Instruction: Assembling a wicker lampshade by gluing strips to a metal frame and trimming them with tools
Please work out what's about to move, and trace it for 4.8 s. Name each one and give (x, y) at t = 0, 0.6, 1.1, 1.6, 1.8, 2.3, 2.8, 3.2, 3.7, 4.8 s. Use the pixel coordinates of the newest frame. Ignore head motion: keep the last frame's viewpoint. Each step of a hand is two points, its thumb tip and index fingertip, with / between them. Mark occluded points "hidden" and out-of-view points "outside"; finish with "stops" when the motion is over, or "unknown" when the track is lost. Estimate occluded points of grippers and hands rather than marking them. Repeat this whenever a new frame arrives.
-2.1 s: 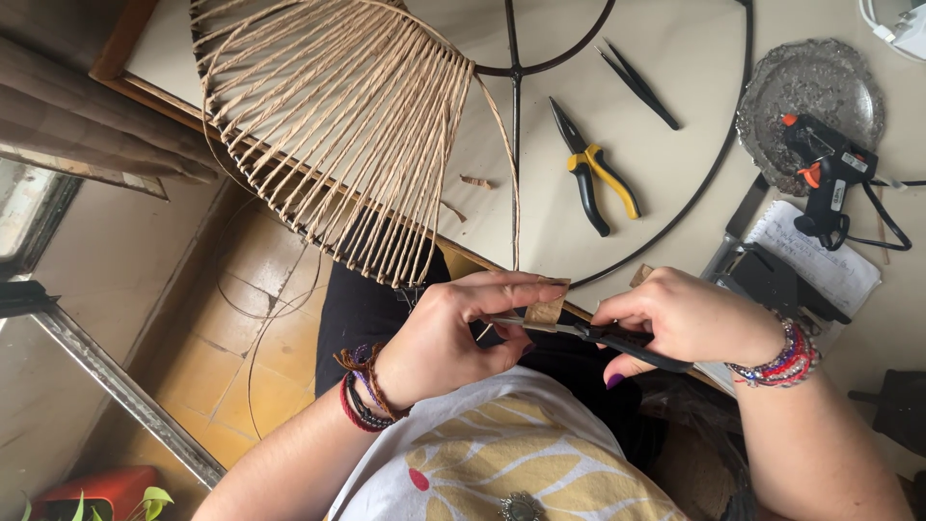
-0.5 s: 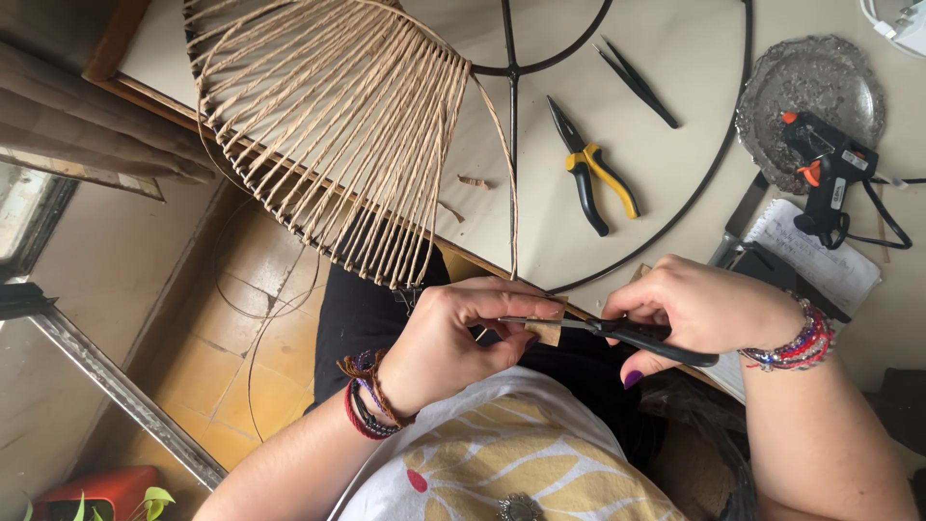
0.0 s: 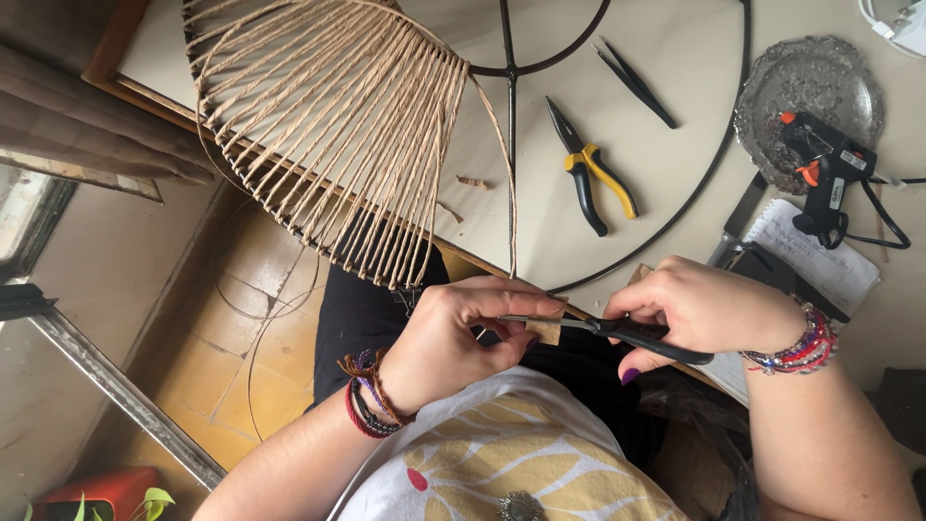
black-handled scissors: (608, 329) (659, 330) (735, 345) (726, 336) (717, 328) (707, 324) (705, 324) (699, 324) (706, 324) (699, 300)
small brown paper piece: (546, 330) (574, 290) (636, 288) (693, 286) (685, 300) (683, 304) (686, 304) (684, 304) (679, 302) hidden
left hand: (516, 329)/(561, 312) (539, 319)/(579, 288) (647, 280)/(680, 271) (687, 295)/(673, 198) (679, 299)/(670, 197) (679, 303)/(672, 199) (680, 305)/(677, 202) (675, 304)/(676, 203) (669, 299)/(679, 206) (633, 267)/(627, 265)
right hand: (620, 380)/(617, 338) (654, 375)/(669, 348) (729, 387)/(735, 367) (732, 399)/(720, 354) (720, 393)/(717, 346) (708, 381)/(707, 338) (707, 377)/(704, 342) (699, 369)/(708, 344) (701, 368)/(719, 349) (709, 354)/(716, 301)

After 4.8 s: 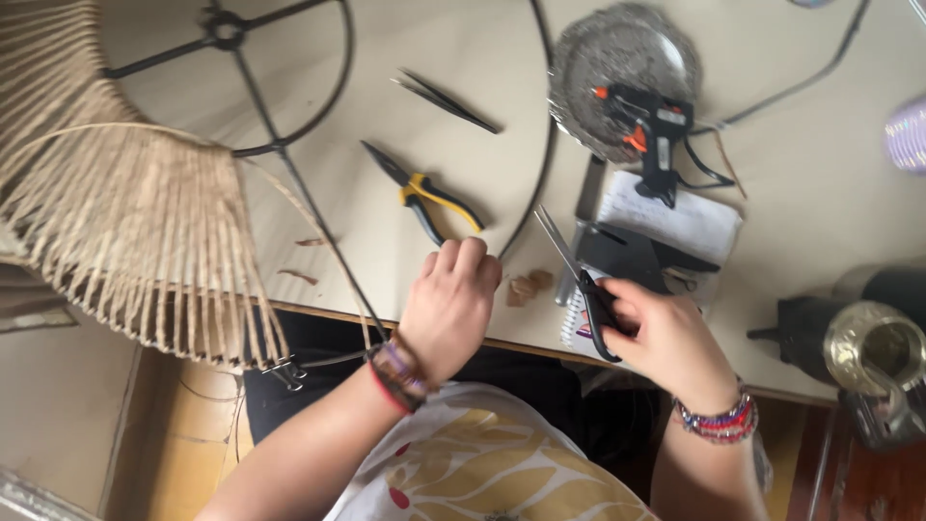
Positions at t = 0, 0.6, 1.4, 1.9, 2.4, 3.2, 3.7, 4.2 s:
black-handled scissors: (586, 287) (452, 303) (488, 312) (636, 322) (636, 334) stops
black and orange glue gun: (655, 124) (655, 124) (655, 124) (655, 124) (654, 121) (599, 160) (346, 262) (360, 222)
left hand: (491, 281)/(487, 281) (350, 274)/(350, 253) (401, 320)/(420, 320) (557, 315)/(595, 303) (519, 249)/(556, 213) (421, 258)/(440, 232) (289, 305)/(311, 297) (290, 294)/(268, 303)
right hand: (606, 337)/(601, 284) (479, 341)/(459, 294) (511, 357)/(505, 307) (677, 338)/(658, 307) (630, 181)/(676, 162) (598, 207)/(636, 209) (384, 315)/(410, 266) (369, 247)/(370, 232)

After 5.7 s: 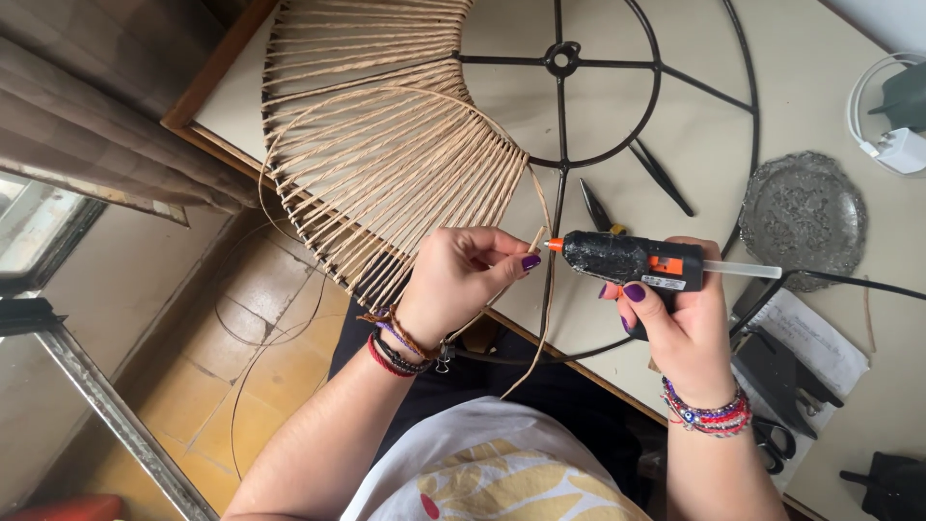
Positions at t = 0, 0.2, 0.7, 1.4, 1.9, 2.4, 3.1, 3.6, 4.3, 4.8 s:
black and orange glue gun: (637, 266) (634, 266) (634, 265) (640, 265) (634, 276) (584, 274) (559, 292) (570, 302) (568, 305) (578, 307)
short wicker cord end: (534, 245) (535, 246) (536, 246) (529, 235) (528, 237) (543, 247) (567, 262) (579, 277) (578, 278) (586, 281)
left hand: (532, 261)/(530, 253) (534, 265)/(532, 255) (534, 265)/(534, 254) (527, 258)/(530, 252) (526, 256)/(526, 253) (564, 288)/(566, 255) (571, 326)/(584, 310) (583, 340)/(594, 324) (586, 342)/(593, 325) (597, 344)/(602, 321)
right hand: (632, 281)/(656, 253) (631, 280)/(657, 256) (631, 277)/(654, 261) (635, 280)/(654, 257) (626, 308)/(663, 267) (673, 291)/(606, 232) (629, 325)/(622, 336) (620, 341)/(597, 352) (611, 337)/(588, 335) (641, 327)/(624, 299)

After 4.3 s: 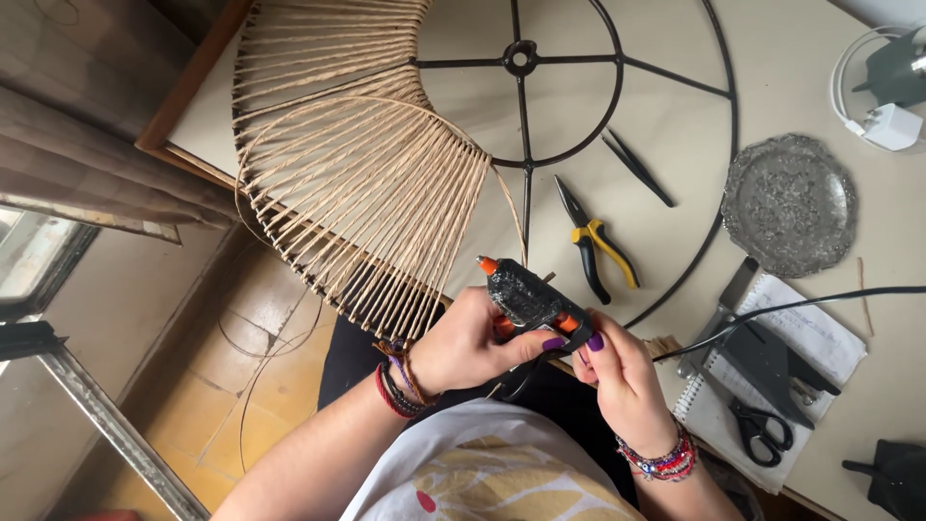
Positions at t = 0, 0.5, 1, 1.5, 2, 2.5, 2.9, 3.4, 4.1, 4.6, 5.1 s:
black and orange glue gun: (537, 305) (545, 307) (546, 304) (544, 298) (564, 290) (631, 285) (617, 291) (615, 290) (611, 289) (612, 289) (618, 285)
short wicker cord end: (548, 278) (557, 280) hidden hidden hidden (511, 255) (522, 264) stops
left hand: (557, 343)/(567, 325) (569, 343)/(576, 320) (569, 342)/(558, 330) (562, 334)/(551, 329) (549, 324)/(551, 297) (505, 277)/(531, 289) (513, 279)/(532, 297) (513, 275)/(531, 293) (517, 274)/(533, 294) stops
right hand: (590, 335)/(568, 334) (616, 324)/(600, 296) (695, 298)/(583, 304) (687, 285)/(581, 296) (549, 331)/(543, 296) (612, 316)/(622, 275) (620, 303)/(618, 290) (617, 300)/(623, 293) (614, 299)/(623, 289) (613, 298)/(624, 293) (619, 296)/(636, 290)

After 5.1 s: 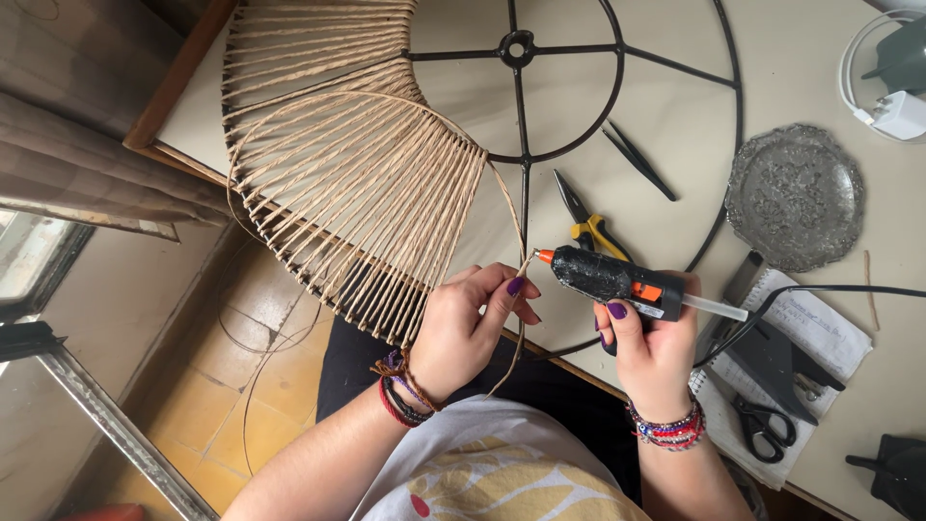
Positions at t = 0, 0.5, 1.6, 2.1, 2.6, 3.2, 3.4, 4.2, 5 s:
black and orange glue gun: (618, 284) (627, 291) (761, 268) stops
long looped wicker cord: (515, 217) (515, 217) (515, 217) (513, 238) (524, 222) (531, 221) (530, 223) (538, 224) (540, 223)
short wicker cord end: (525, 265) (530, 265) (480, 250) (467, 265) (471, 298) (489, 334) (493, 336) (498, 333) (512, 324)
left hand: (518, 276)/(533, 297) (525, 281)/(542, 296) (477, 267)/(496, 284) (463, 289)/(488, 286) (469, 326)/(478, 297) (476, 355)/(492, 334) (482, 355)/(497, 331) (488, 350)/(505, 328) (508, 333)/(508, 330)
right hand: (619, 294)/(636, 288) (617, 307)/(668, 289) (716, 315)/(725, 264) (499, 362)/(498, 363) (511, 292)/(501, 293) (519, 305)/(518, 303) (516, 308)/(517, 311) (517, 305)/(517, 302) (514, 306)/(515, 297)

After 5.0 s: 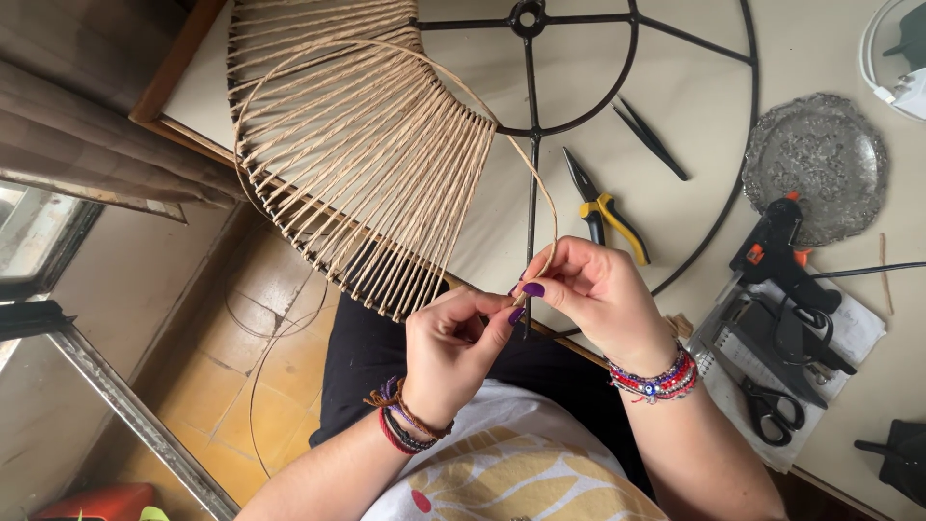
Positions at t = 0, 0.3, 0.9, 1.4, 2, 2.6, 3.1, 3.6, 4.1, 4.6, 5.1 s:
yellow and black pliers: (596, 207) (596, 207) (593, 210) (605, 313) (573, 314) (568, 311) (576, 310) (574, 306) (563, 312) (570, 314) (565, 305)
short wicker cord end: (519, 301) (522, 300) (523, 297) (519, 298) (515, 304) (502, 316) (519, 296) (527, 285) (515, 295) (519, 297) (518, 286)
left hand: (516, 310)/(515, 308) (518, 311)/(518, 308) (514, 309)/(512, 317) (513, 307)/(512, 314) (512, 312)/(506, 317) (488, 278)/(507, 326) (516, 300)/(507, 300) (517, 297)/(518, 309) (512, 304)/(514, 301) (528, 304)/(511, 308) (517, 296)/(521, 285)
right hand: (522, 283)/(523, 274) (524, 281)/(524, 273) (582, 263)/(624, 224) (624, 333)/(592, 296) (597, 325)/(566, 294) (568, 305)/(546, 299) (588, 313)/(563, 300) (579, 316)/(553, 284) (567, 326)/(550, 293) (586, 327)/(564, 299) (569, 320)/(556, 295)

